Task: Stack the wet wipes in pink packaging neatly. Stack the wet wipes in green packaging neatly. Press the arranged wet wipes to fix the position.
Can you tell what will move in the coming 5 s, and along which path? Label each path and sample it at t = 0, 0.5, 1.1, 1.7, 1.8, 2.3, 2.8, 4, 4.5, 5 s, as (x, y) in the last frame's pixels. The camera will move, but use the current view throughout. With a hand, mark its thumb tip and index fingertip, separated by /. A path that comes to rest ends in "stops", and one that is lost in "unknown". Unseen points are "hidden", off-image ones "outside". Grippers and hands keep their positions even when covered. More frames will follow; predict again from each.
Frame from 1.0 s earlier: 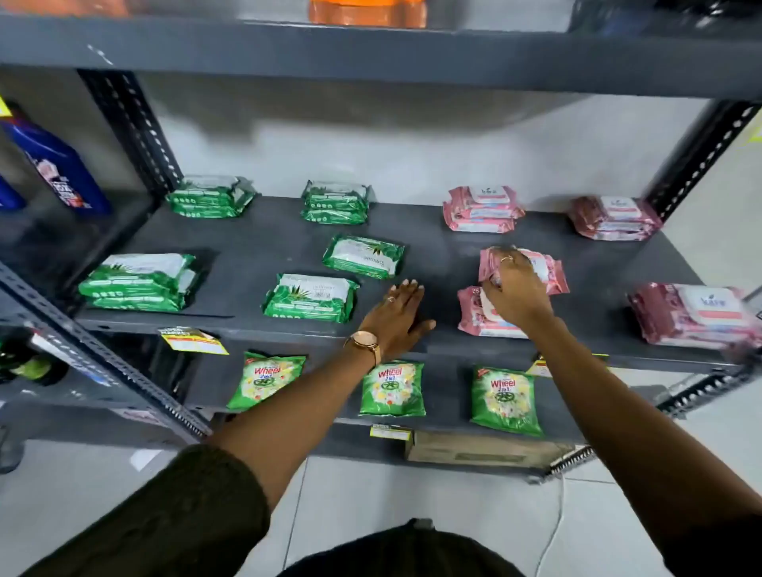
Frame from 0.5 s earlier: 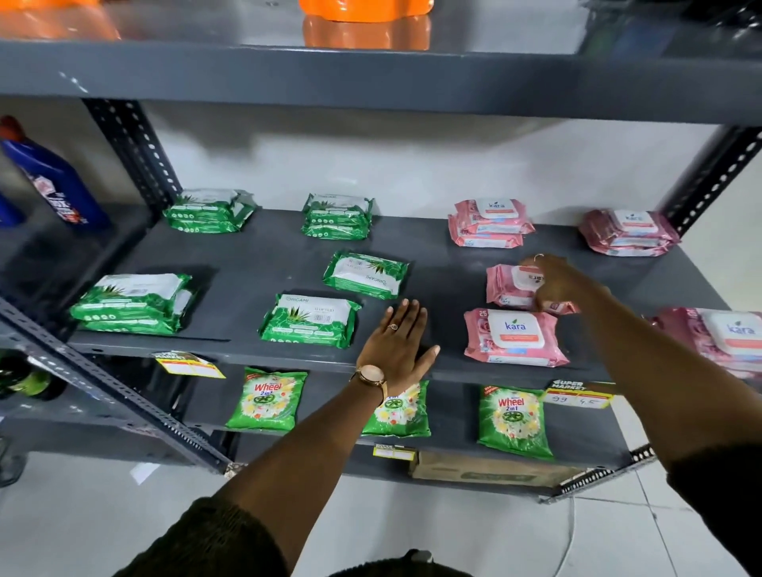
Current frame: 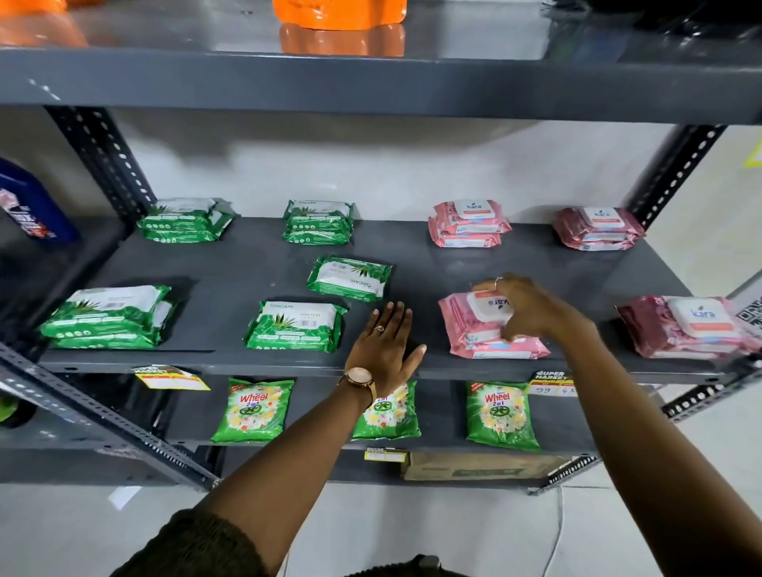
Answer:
pink wet wipes pack: (486, 315) (506, 320) (499, 318) (496, 316) (496, 315) (503, 317) stops
green wet wipes pack: (350, 278) (350, 278) (350, 278) (350, 278) (350, 278) (353, 277) (319, 289) (294, 316) stops
left hand: (420, 344)/(405, 307) (420, 344)/(407, 308) (421, 344)/(406, 307) (421, 344)/(405, 307) (421, 346)/(404, 307) (345, 291)/(353, 242) (299, 299)/(302, 271) (304, 345)/(285, 314) (297, 343)/(302, 280) (319, 318)/(294, 280)
right hand: (508, 340)/(479, 289) (484, 310)/(520, 299) (519, 336)/(498, 284) (501, 341)/(495, 287) (499, 341)/(496, 285) (368, 348)/(388, 313) (369, 351)/(388, 316) (369, 353)/(388, 318) (372, 337)/(395, 291) (480, 315)/(508, 289)

